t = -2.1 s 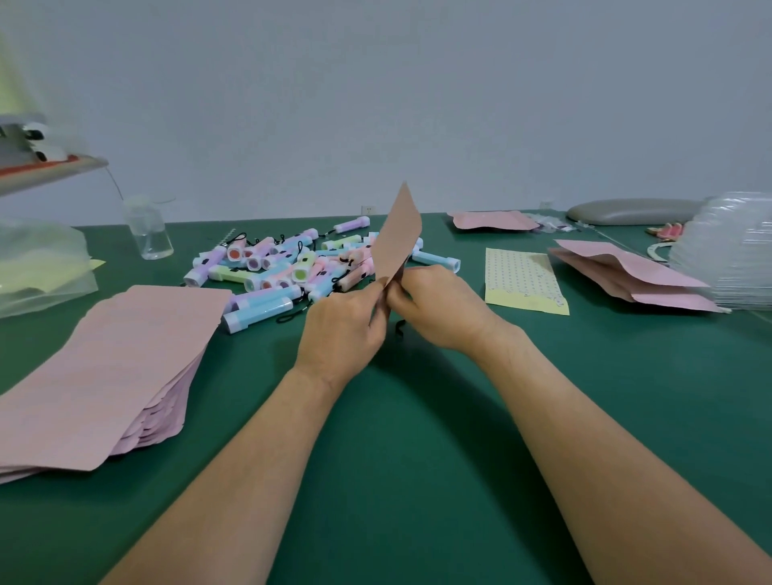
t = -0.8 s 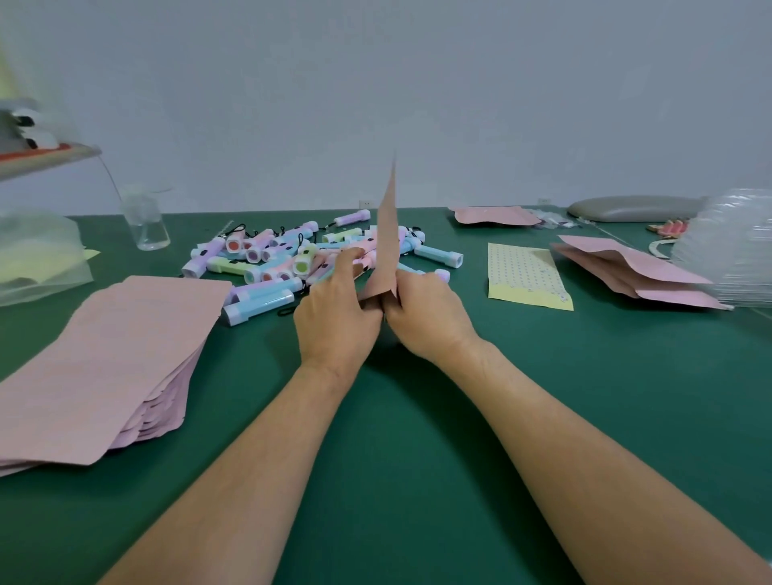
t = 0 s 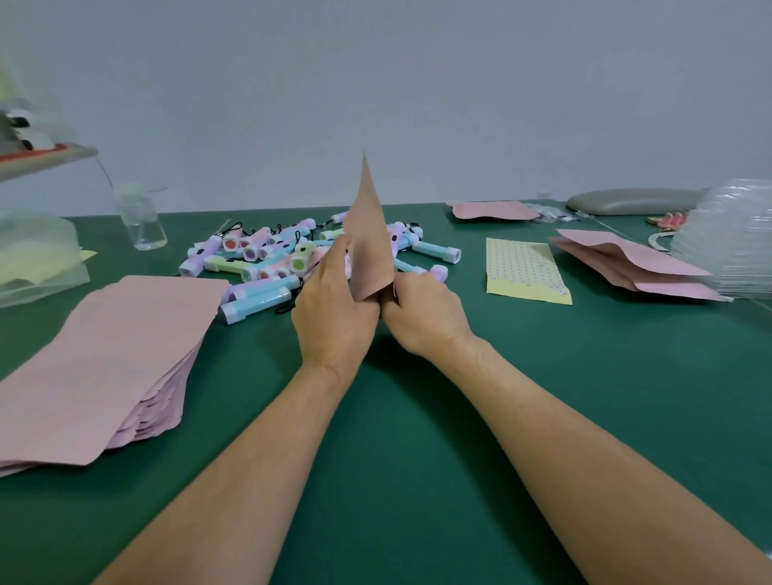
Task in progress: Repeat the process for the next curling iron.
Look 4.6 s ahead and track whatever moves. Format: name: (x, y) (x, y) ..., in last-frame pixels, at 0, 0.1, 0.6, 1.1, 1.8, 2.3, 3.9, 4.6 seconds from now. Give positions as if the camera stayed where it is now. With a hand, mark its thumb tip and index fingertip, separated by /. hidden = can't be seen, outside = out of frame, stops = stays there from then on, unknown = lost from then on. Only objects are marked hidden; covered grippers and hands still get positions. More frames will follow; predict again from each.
pink zip pouch: (369, 239) (372, 235) (362, 228) (337, 230) (369, 233) (335, 269) (360, 270) (368, 282)
left hand: (365, 284)/(346, 235) (365, 281)/(352, 231) (336, 300)/(329, 229) (347, 273)/(341, 234) (354, 255)/(389, 253) (300, 227)/(384, 263) (304, 231)/(373, 244) (371, 252)/(389, 254)
right hand: (386, 286)/(396, 309) (384, 288)/(392, 307) (403, 281)/(399, 305) (376, 266)/(355, 250) (387, 269)/(364, 268) (352, 296)/(333, 299) (357, 298)/(348, 302) unknown

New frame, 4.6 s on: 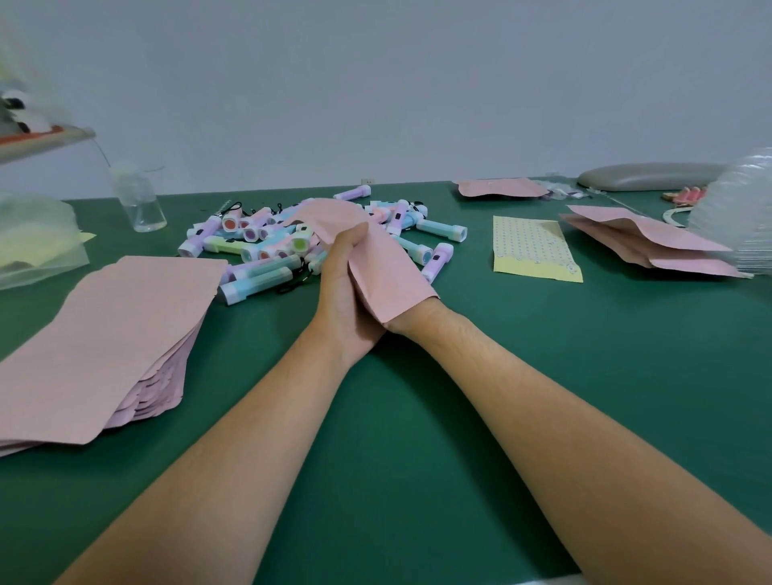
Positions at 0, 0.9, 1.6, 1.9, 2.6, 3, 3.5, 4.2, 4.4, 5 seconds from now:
pink zip pouch: (370, 259) hidden hidden (313, 260) (310, 261) (310, 260) (314, 262) (314, 262) (315, 261) (302, 258)
purple mini flashlight: (437, 263) (437, 263) (437, 263) (432, 261) (424, 258) (413, 236) (396, 266) (399, 269) (400, 268) (411, 233)

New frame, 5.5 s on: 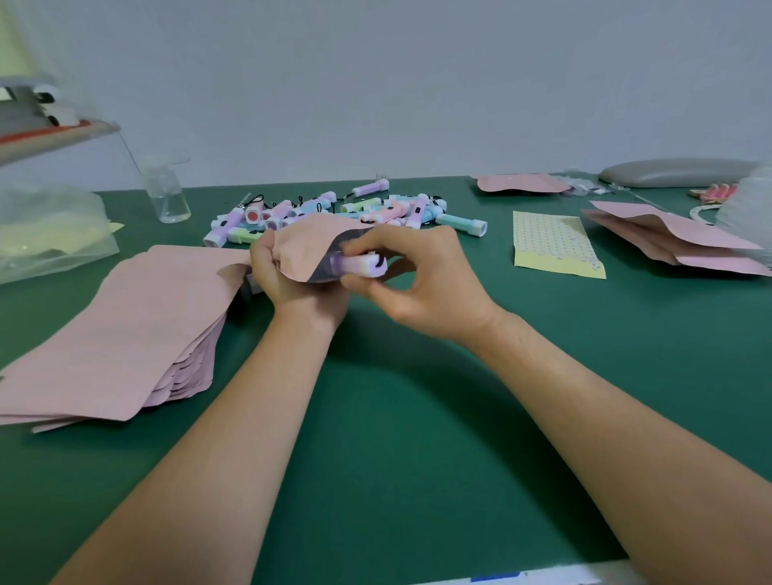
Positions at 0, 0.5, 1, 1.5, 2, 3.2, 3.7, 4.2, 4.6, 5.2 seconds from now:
pink zip pouch: (309, 244) (304, 250) (323, 249) (318, 246) (325, 248) (346, 241) (356, 237) (381, 193) (419, 192) (428, 251)
purple mini flashlight: (357, 264) (344, 279) (340, 284) (348, 273) (342, 276) hidden (359, 253) hidden hidden hidden
left hand: (283, 229)/(320, 226) (281, 235)/(318, 234) (301, 231)/(342, 234) (300, 230)/(343, 233) (302, 231)/(338, 246) (323, 223)/(362, 233) (326, 217)/(383, 223) (325, 196)/(359, 225) (408, 255)/(386, 243) (356, 216)/(371, 229)
right hand: (360, 273)/(358, 260) (356, 291)/(344, 267) (357, 278)/(350, 283) (382, 260)/(364, 262) (393, 279)/(358, 264) (381, 294)/(357, 279) (424, 249)/(403, 219) (442, 189)/(443, 203) (488, 159)/(475, 188) (488, 200)/(491, 216)

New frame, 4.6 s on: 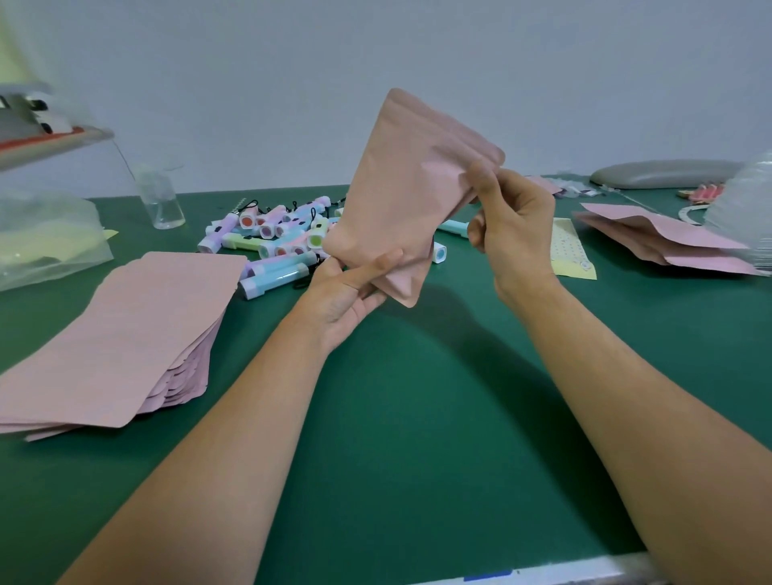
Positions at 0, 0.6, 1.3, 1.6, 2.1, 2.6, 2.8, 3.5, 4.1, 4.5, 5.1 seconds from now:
pink zip pouch: (410, 197) (420, 254) (396, 320) (396, 319) (401, 326) (399, 330) (406, 332) (405, 321) (409, 321) (412, 323) (416, 324)
left hand: (400, 258)/(380, 247) (349, 221)/(364, 233) (381, 258)/(382, 263) (373, 240)/(376, 257) (385, 254)/(381, 260) (392, 259)/(370, 235) (395, 260)/(376, 239) (390, 252)/(357, 232) (400, 272)/(329, 231) (399, 273)/(335, 231) (398, 274)/(345, 233)
right hand: (477, 164)/(465, 193) (478, 203)/(482, 220) (430, 251)/(430, 271) (418, 253)/(436, 271) (421, 257)/(442, 272) (414, 264)/(423, 278) (416, 264)/(419, 274) (444, 235)/(443, 217) (599, 270)/(613, 264) (593, 271)/(610, 265) (601, 270)/(616, 264)

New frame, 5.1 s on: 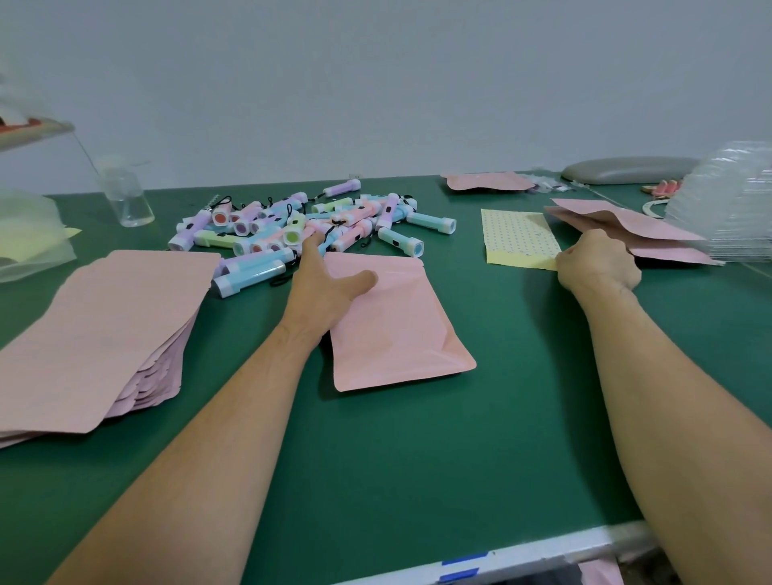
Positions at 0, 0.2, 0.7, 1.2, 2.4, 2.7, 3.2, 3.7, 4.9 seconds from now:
pink zip pouch: (394, 318) (394, 318) (401, 323) (405, 328) (417, 341) (419, 345) (421, 348) (422, 349) (408, 210)
small sticker: hidden hidden (388, 261) (395, 278) (406, 305) (409, 309) (411, 311) (411, 312) hidden
left hand: (375, 269)/(322, 229) (375, 272)/(333, 231) (386, 257)/(391, 258) (371, 254)/(374, 261) (376, 265)/(385, 266) (379, 269)/(388, 266) (383, 271)/(386, 264) (383, 270)/(385, 265) (283, 231)/(298, 232)
right hand: (571, 262)/(585, 256) (540, 224)/(540, 235) (392, 259)/(396, 275) (397, 276)/(404, 292) (391, 260)/(386, 266) (391, 262)/(393, 271) (512, 245)/(509, 257) (517, 257)/(510, 255) (451, 221)/(448, 220)

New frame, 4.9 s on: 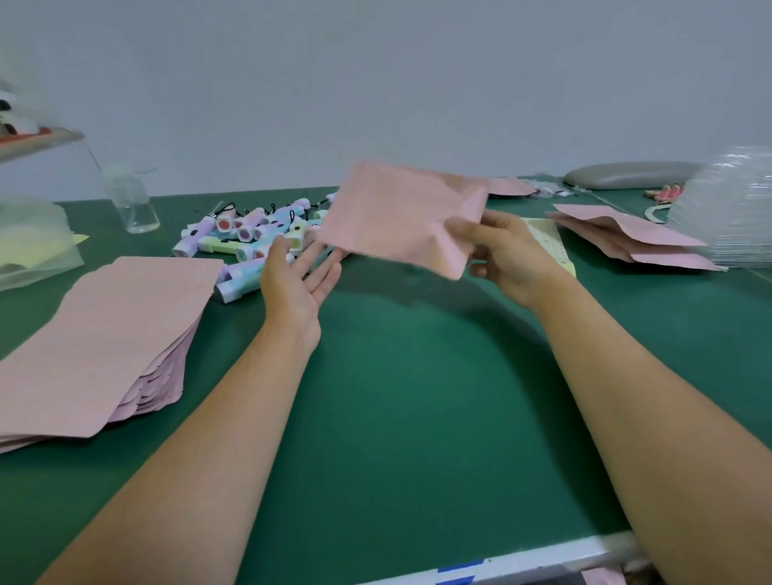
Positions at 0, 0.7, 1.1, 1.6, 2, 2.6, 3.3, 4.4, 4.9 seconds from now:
pink zip pouch: (407, 217) (614, 218) (662, 223) (661, 236) (654, 235) stops
light blue mini flashlight: (398, 247) (398, 247) (398, 247) (398, 247) (398, 247) (397, 255) (407, 258) (404, 285) (404, 285)
pink zip pouch: (101, 339) (101, 339) (101, 339) (101, 339) (101, 339) (101, 339) (104, 339) (347, 321) (342, 322)
left hand: (284, 237)/(300, 239) (308, 245)/(306, 242) (313, 247)/(313, 241) (316, 247)/(318, 241) (330, 254)/(337, 245) (276, 283)/(193, 233) (233, 295)/(203, 244) (370, 259)/(354, 242) (377, 268)/(351, 230)
right hand: (450, 227)/(448, 226) (640, 216)/(632, 226) (638, 213)/(643, 233) (611, 228)/(589, 225) (403, 263)/(416, 235) (411, 267)/(415, 259) (406, 256)/(422, 270) (401, 240)/(402, 273) (395, 264)/(408, 297)

